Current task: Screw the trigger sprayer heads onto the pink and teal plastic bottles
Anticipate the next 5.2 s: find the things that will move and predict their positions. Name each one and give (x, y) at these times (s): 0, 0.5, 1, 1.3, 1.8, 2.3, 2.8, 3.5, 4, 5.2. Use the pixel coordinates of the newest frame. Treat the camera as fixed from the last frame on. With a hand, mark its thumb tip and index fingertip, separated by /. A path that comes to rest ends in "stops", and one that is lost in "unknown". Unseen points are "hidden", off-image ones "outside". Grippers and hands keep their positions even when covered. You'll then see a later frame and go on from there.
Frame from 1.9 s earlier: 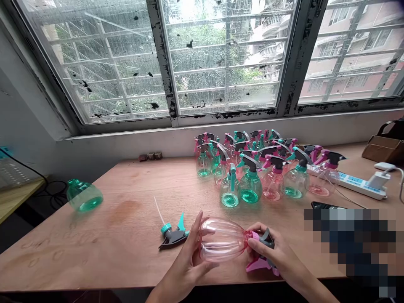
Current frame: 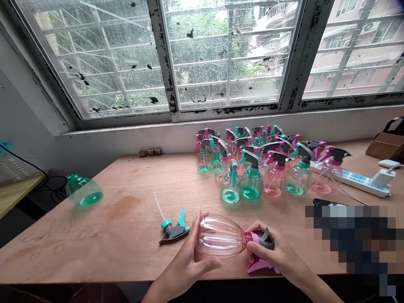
left hand: (218, 261)/(202, 212) (218, 260)/(203, 212) (218, 257)/(202, 212) (217, 258)/(200, 211) (217, 259)/(199, 211) (219, 264)/(200, 211) (219, 261)/(201, 209) (215, 259)/(201, 210) (211, 251)/(203, 215) (215, 260)/(197, 212)

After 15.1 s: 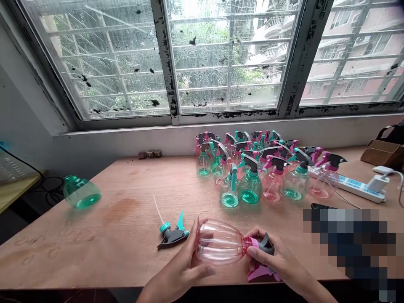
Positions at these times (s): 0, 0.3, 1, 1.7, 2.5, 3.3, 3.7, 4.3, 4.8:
left hand: (214, 269)/(199, 216) (214, 267)/(200, 218) (216, 273)/(199, 217) (216, 268)/(201, 217) (216, 263)/(203, 213) (215, 265)/(199, 215) (211, 262)/(199, 215) (211, 261)/(200, 215) (213, 270)/(200, 217)

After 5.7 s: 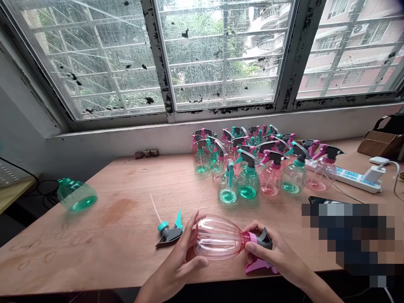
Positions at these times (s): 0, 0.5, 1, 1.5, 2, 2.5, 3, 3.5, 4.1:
left hand: (207, 259)/(197, 214) (212, 272)/(195, 213) (211, 268)/(194, 212) (209, 264)/(195, 213) (212, 268)/(200, 214) (210, 263)/(199, 214) (209, 265)/(200, 216) stops

